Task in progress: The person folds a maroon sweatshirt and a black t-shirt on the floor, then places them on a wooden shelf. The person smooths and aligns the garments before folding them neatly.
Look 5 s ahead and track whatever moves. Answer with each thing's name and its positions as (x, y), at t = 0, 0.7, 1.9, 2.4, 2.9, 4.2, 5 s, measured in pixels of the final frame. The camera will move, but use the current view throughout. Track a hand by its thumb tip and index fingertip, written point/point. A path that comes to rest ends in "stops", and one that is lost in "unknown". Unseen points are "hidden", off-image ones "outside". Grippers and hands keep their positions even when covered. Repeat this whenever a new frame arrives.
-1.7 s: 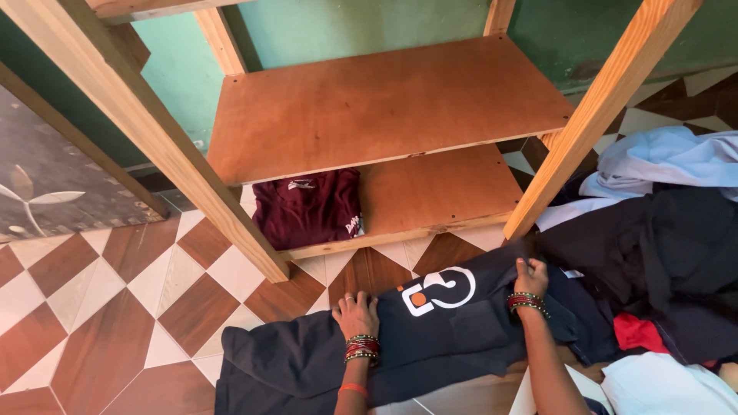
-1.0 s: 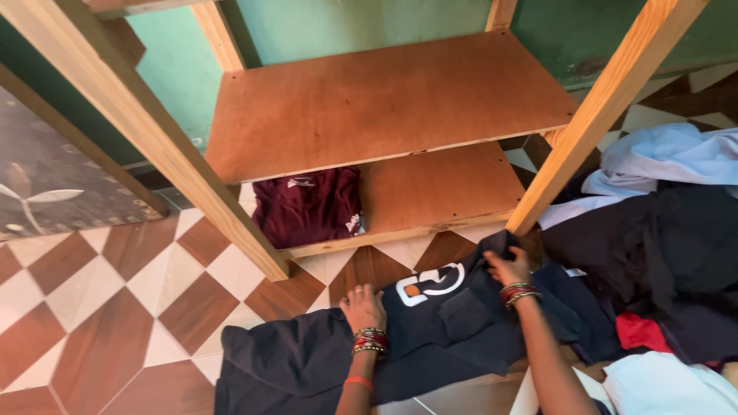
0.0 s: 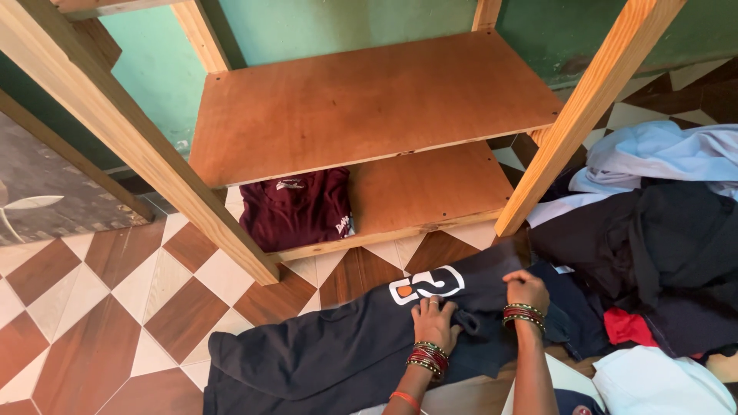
black t-shirt with white print: (383, 341) (383, 335) (382, 331) (387, 332) (373, 344) (422, 314) (434, 311)
left hand: (462, 327)/(456, 302) (457, 319)/(459, 308) (445, 310)/(444, 284) (446, 326)/(429, 291) (414, 305)/(410, 302) (317, 308)/(291, 284) (299, 306)/(273, 321)
right hand: (511, 281)/(505, 280) (502, 252)/(505, 233) (509, 299)/(506, 279) (511, 298)/(513, 272) (446, 291)/(467, 272) (399, 346)/(396, 308) (403, 296)/(405, 282)

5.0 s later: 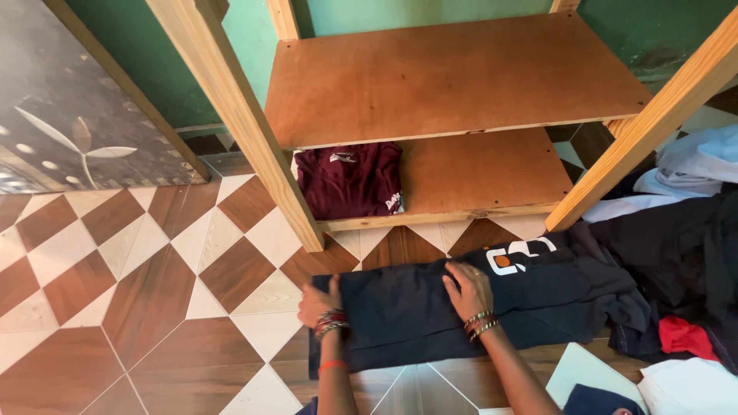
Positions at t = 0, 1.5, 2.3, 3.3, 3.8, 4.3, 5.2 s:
black t-shirt with white print: (473, 300) (451, 299) (490, 293) (450, 290) (446, 297) (438, 302) (426, 302)
left hand: (338, 280)/(311, 292) (303, 302)/(282, 307) (373, 273)/(362, 269) (348, 290)/(326, 294) (430, 300)/(397, 275) (422, 301)/(401, 277) (352, 299)/(387, 288)
right hand: (444, 281)/(446, 268) (338, 332)/(347, 298) (424, 292)/(427, 271) (388, 296)/(383, 276) (508, 285)/(565, 277) (513, 291)/(547, 278) (441, 276)/(442, 253)

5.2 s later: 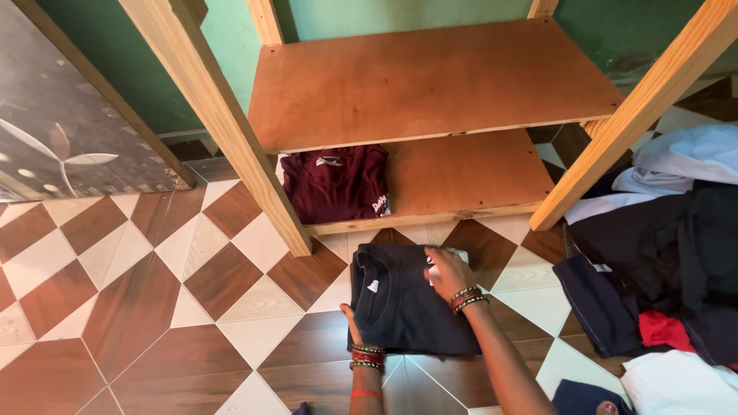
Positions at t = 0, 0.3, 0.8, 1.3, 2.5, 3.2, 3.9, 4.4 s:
black t-shirt with white print: (413, 300) (410, 309) (413, 306) (424, 309) (426, 189) (418, 175) (426, 176) (426, 176)
plain black t-shirt: (663, 244) (663, 244) (663, 244) (663, 244) (663, 244) (663, 244) (663, 244) (698, 248)
left hand: (340, 300)/(375, 288) (300, 254)/(315, 250) (385, 312)/(355, 308) (403, 309)/(389, 296) (383, 178)/(361, 170) (422, 189)/(393, 172) (415, 278)/(377, 273) (471, 286)/(450, 279)
right hand: (426, 273)/(426, 250) (439, 310)/(454, 307) (447, 309)/(462, 276) (458, 314)/(455, 289) (456, 185)/(474, 163) (438, 196)/(451, 173) (573, 265)/(632, 266) (623, 252)/(643, 274)

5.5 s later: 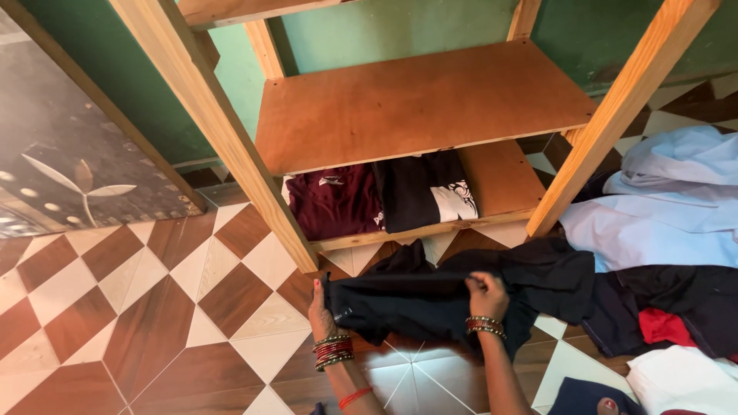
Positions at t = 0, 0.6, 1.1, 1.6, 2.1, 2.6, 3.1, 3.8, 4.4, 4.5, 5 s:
plain black t-shirt: (461, 294) (473, 290) (477, 293) (421, 305) (346, 306) (434, 293) (424, 287) (404, 296) (416, 292) (410, 295) (438, 331)
left hand: (315, 280)/(332, 276) (342, 275)/(361, 268) (384, 292)/(389, 294) (390, 314)/(397, 312) (386, 283)/(387, 279) (378, 277)/(363, 276) (372, 276)/(362, 281) (310, 297)/(291, 298) (322, 311)/(306, 307) (335, 302)/(321, 296) (351, 304)/(324, 282)
right hand: (469, 281)/(475, 275) (406, 317)/(403, 272) (452, 266)/(435, 268) (371, 323)/(351, 294) (445, 296)/(426, 279) (517, 278)/(532, 276) (449, 290)/(450, 276) (465, 288)/(468, 283) (543, 272)/(537, 266) (473, 252)/(472, 250) (472, 315)/(479, 308)

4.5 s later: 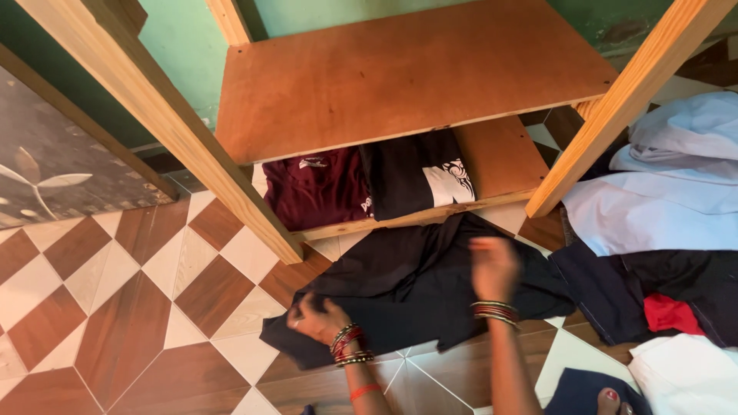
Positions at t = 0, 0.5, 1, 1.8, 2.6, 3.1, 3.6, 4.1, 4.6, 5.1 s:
plain black t-shirt: (409, 288) (439, 323) (442, 324) (444, 283) (425, 249) (422, 252) (426, 260) (410, 247) (403, 246) (411, 249)
left hand: (327, 301)/(312, 295) (345, 302)/(315, 279) (348, 287)/(344, 290) (333, 215)/(325, 215) (330, 308)/(313, 324) (281, 324)/(273, 324) (357, 284)/(348, 281) (372, 280)/(346, 266) (426, 296)/(421, 291) (415, 277)/(408, 270)
right hand: (479, 245)/(478, 243) (475, 309)/(483, 301) (465, 302)/(466, 285) (584, 209)/(577, 201) (455, 278)/(465, 277) (491, 284)/(497, 285) (485, 278)/(494, 286) (465, 240)/(469, 220) (498, 279)/(495, 271) (521, 321)/(517, 330)

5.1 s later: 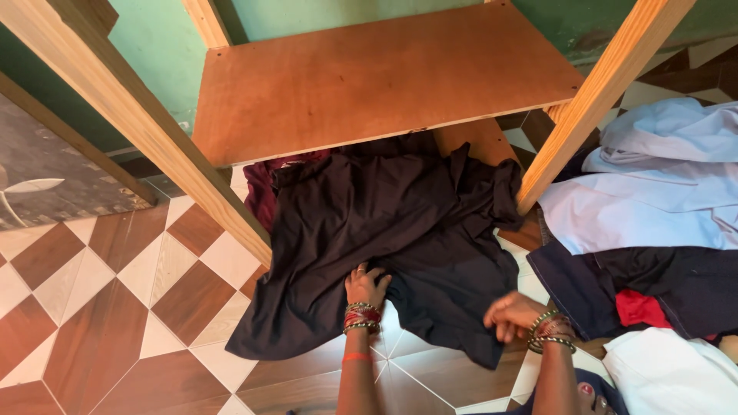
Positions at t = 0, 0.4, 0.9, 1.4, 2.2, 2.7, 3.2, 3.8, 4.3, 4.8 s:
plain black t-shirt: (386, 248) (384, 252) (402, 257) (404, 261) (411, 254) (408, 255) (411, 248) (409, 255) (405, 258) (391, 268)
left hand: (391, 276)/(383, 269) (460, 345)/(450, 324) (458, 319)/(454, 326) (422, 301)/(423, 309) (290, 308)/(287, 310) (282, 328)/(271, 327) (300, 326)/(277, 329) (268, 358)/(245, 345) (349, 296)/(338, 295) (313, 313)/(288, 308)
right hand: (493, 313)/(490, 323) (473, 270)/(489, 255) (441, 283)/(461, 254) (428, 311)/(439, 317) (454, 322)/(441, 309) (420, 300)/(428, 298) (411, 295)/(419, 263) (377, 338)/(390, 291) (356, 353)/(362, 301) (385, 319)/(408, 285)

